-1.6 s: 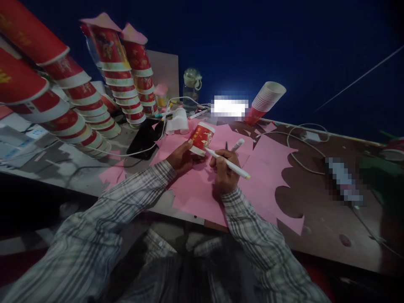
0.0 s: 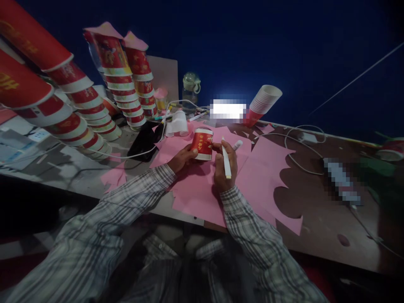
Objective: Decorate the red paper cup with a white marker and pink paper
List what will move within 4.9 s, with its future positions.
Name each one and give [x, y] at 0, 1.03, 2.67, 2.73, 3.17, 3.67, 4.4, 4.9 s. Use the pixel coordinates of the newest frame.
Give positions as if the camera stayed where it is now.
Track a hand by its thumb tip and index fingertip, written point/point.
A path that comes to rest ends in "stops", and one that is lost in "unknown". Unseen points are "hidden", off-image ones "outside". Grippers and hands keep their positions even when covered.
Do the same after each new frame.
left hand: [198, 150]/[204, 145] [201, 156]/[202, 137] stops
right hand: [218, 155]/[221, 142] [213, 154]/[218, 142] [219, 156]/[218, 152] [219, 156]/[218, 152] [219, 156]/[218, 153] [220, 155]/[218, 153] [216, 155]/[215, 152] [215, 157]/[214, 154]

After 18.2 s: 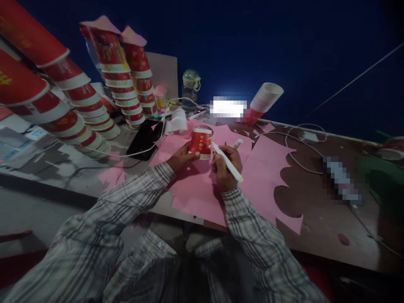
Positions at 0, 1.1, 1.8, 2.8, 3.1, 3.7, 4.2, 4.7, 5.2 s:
right hand: [218, 154]/[218, 148] [211, 156]/[210, 149] [212, 158]/[209, 153] [214, 155]/[214, 147] [215, 156]/[213, 148] [218, 154]/[216, 148] [217, 155]/[215, 148] [215, 156]/[212, 149] [212, 157]/[210, 150]

